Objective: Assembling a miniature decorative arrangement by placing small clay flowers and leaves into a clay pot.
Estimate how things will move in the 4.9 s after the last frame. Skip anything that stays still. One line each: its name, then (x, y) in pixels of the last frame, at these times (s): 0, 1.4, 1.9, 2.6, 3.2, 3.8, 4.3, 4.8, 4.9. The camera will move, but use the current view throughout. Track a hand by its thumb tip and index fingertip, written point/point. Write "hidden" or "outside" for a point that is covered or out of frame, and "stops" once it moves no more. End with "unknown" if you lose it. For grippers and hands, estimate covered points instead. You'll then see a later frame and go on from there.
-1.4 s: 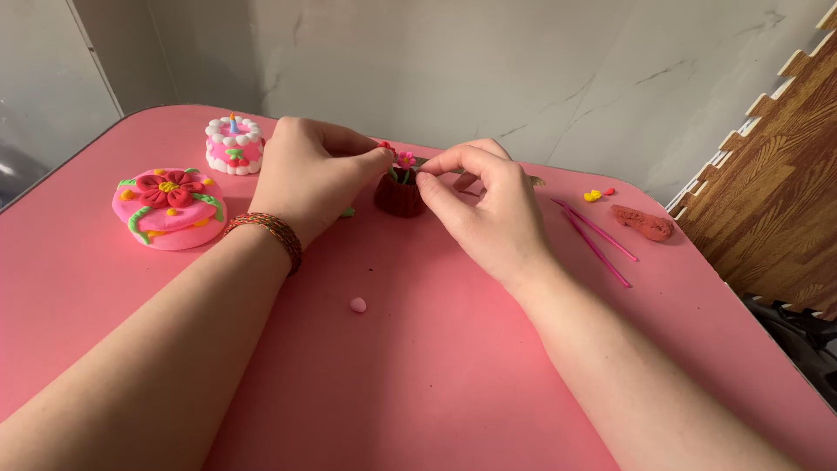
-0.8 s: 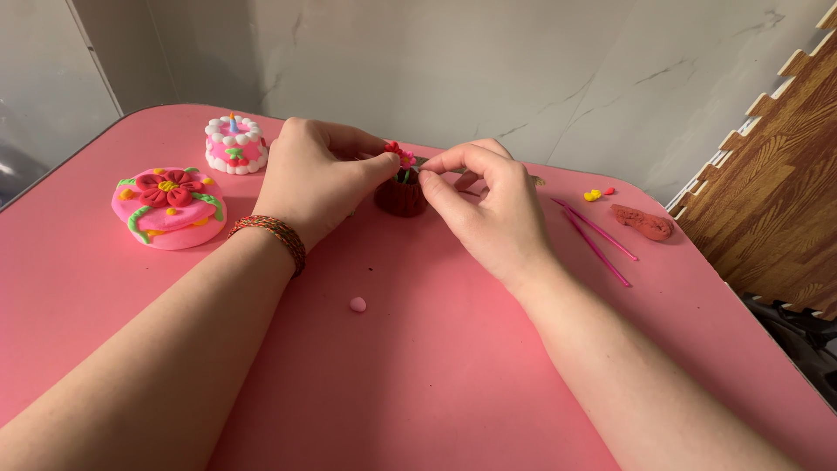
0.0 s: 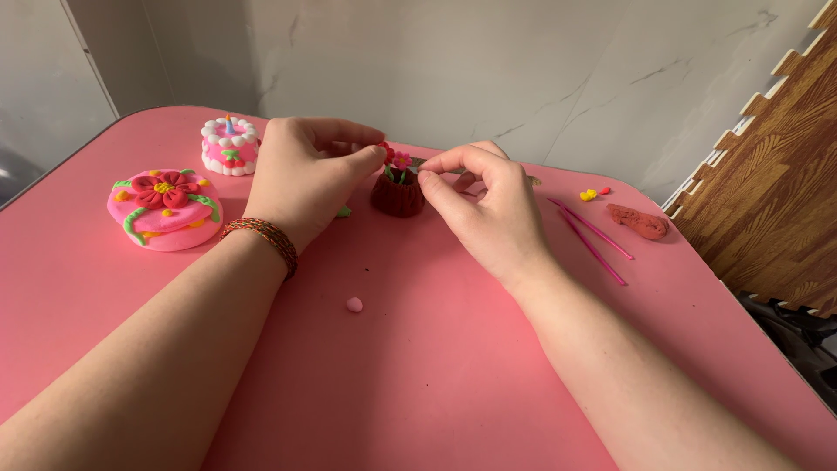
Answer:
right hand: (420, 180)/(421, 181) (421, 180)/(424, 180) (420, 177)/(422, 177) (404, 161)/(407, 155) (403, 166)/(401, 161) (404, 162)/(402, 157) (430, 144)/(422, 150) stops

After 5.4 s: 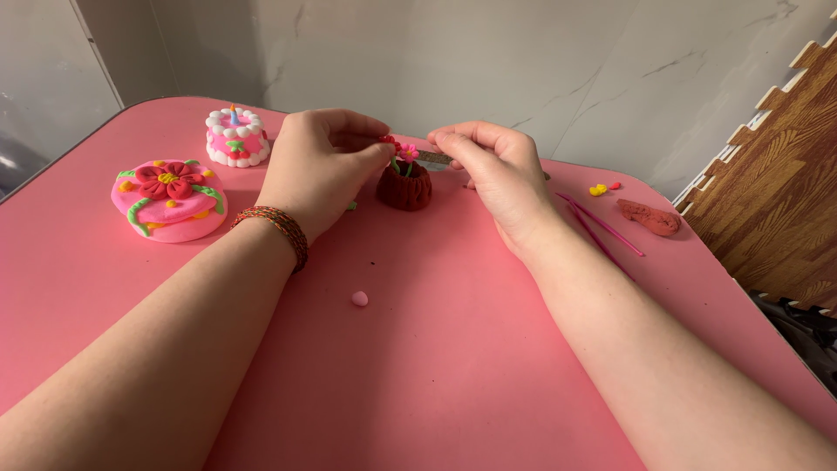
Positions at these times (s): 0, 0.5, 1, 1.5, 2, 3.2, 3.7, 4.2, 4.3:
left hand: (393, 157)/(391, 137) (395, 163)/(391, 137) (391, 170)/(385, 123) (385, 143)/(388, 136) (376, 136)/(392, 163) (286, 75)/(318, 74) outside/(319, 27) (333, 183)/(368, 188) (335, 180)/(370, 188)
right hand: (437, 137)/(427, 144) (436, 137)/(426, 145) (437, 138)/(427, 145) (443, 140)/(426, 145) (445, 138)/(429, 143) (524, 107)/(509, 109) (742, 75)/(698, 104) (640, 163)/(617, 195) (632, 161)/(606, 195)

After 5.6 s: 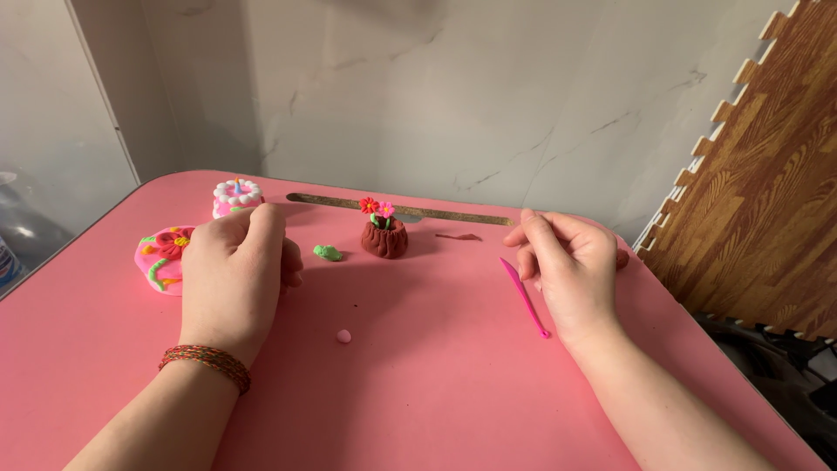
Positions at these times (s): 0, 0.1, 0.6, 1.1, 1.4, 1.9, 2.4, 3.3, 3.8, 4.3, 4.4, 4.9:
green clay lump: (327, 253) (327, 253) (327, 253) (327, 253) (324, 231) hidden hidden hidden hidden hidden hidden hidden
small green clay strip: hidden hidden hidden hidden hidden hidden hidden (413, 246) (420, 253) (424, 244) (427, 247) (433, 241)
left hand: (280, 229)/(305, 269) (279, 231)/(300, 271) (284, 227)/(312, 240) (318, 259)/(335, 237) (326, 237)/(336, 231) (382, 251)/(378, 259) (389, 250)/(379, 268) (364, 239)/(382, 246) stops
right hand: (526, 217)/(511, 239) (527, 217)/(511, 239) (532, 216)/(513, 241) (553, 210)/(537, 245) (522, 211)/(507, 249) (386, 281)/(377, 250) (388, 267)/(375, 261) (410, 257)/(396, 242) (402, 262)/(402, 260) (405, 251)/(401, 261) (403, 258)/(414, 267) (407, 249)/(423, 266)

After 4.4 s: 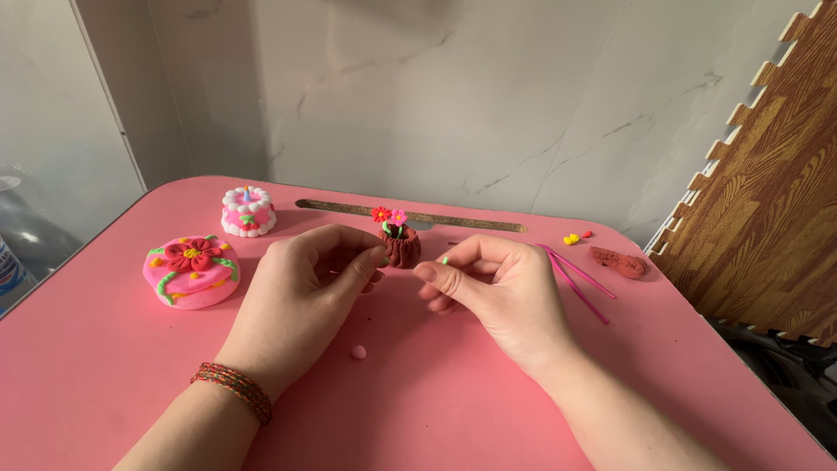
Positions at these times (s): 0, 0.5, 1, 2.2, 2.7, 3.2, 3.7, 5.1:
small green clay strip: (446, 260) (453, 255) (462, 247) (405, 270) (398, 307) (409, 323) (409, 323) hidden
left hand: (382, 256)/(394, 263) (378, 255)/(393, 259) (380, 258)/(393, 261) (415, 277)/(414, 287) (365, 253)/(404, 244) (396, 268)/(393, 255) (397, 265)/(403, 264) (417, 284)/(402, 309)
right hand: (421, 271)/(432, 281) (425, 262)/(441, 280) (439, 256)/(439, 266) (424, 278)/(414, 268) (409, 310)/(397, 300) (403, 294)/(395, 260) (404, 286)/(404, 293) (416, 300)/(414, 288)

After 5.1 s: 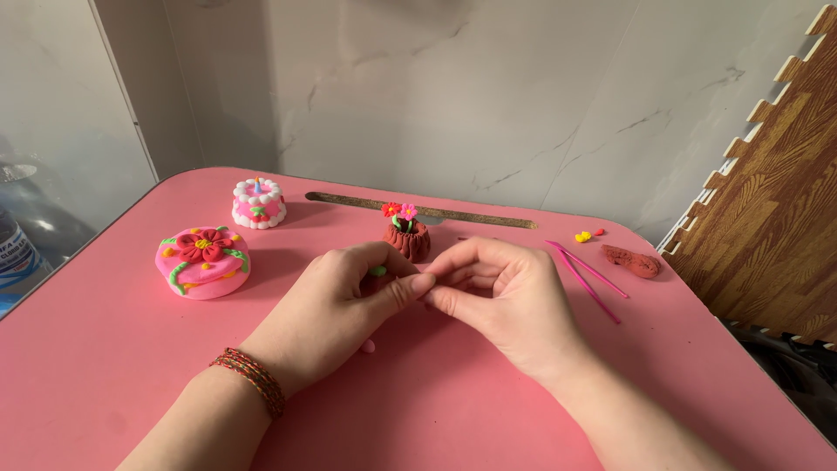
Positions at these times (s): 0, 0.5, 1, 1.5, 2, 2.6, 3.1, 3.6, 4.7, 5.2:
green clay lump: (378, 271) (374, 271) (378, 272) (374, 274) (367, 274) (360, 274) (360, 299) (360, 299) (360, 299) hidden
small green clay strip: hidden (416, 282) (422, 276) (428, 271) (430, 265) (433, 258) (425, 257) (410, 270) hidden (392, 226)
left hand: (428, 279)/(412, 303) (417, 261)/(388, 307) (427, 270)/(402, 306) (417, 263)/(412, 301) (427, 269)/(429, 318) (364, 276)/(397, 271) (417, 286)/(422, 247) (424, 278)/(412, 281) (394, 233)/(389, 272) (392, 235)/(410, 250)
right hand: (426, 295)/(425, 283) (419, 296)/(410, 276) (430, 284)/(419, 279) (430, 280)/(426, 266) (415, 296)/(411, 281) (439, 273)/(431, 254) (440, 265)/(426, 268) (436, 256)/(416, 286) stops

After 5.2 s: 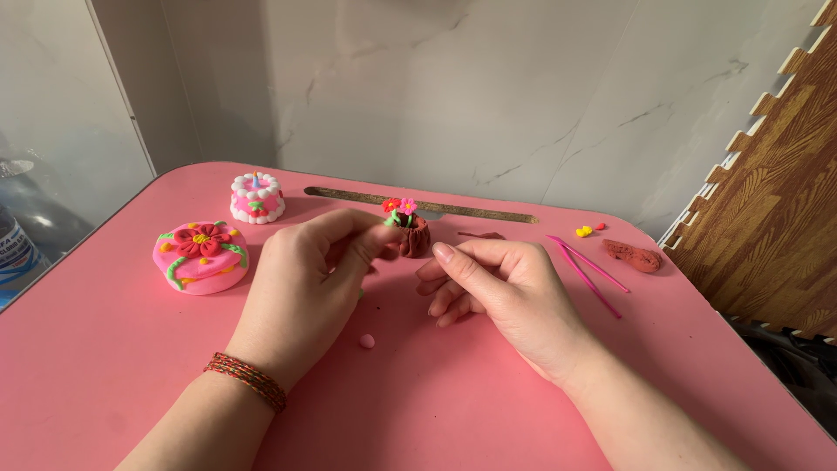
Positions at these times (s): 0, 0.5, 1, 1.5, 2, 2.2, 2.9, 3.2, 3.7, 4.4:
small green clay strip: (391, 221) (392, 220) (408, 273) (436, 255) (420, 252) (425, 249) (416, 268) (423, 256) (422, 259) (421, 263)
left hand: (391, 230)/(409, 245) (391, 234)/(402, 260) (400, 285)/(408, 295) (412, 253)/(410, 264) (402, 254)/(411, 252) (406, 244)/(412, 255) (414, 255)/(409, 277) (410, 255)/(421, 240) (418, 256)/(414, 273) (405, 264)/(416, 263)
right hand: (439, 251)/(420, 282) (435, 255)/(410, 265) (421, 270)/(417, 280) (435, 270)/(429, 258) (433, 267)/(429, 269) (444, 247)/(431, 273) (426, 273)/(420, 268) (437, 259)/(427, 261) (431, 269)/(419, 266) (428, 271)/(420, 262)

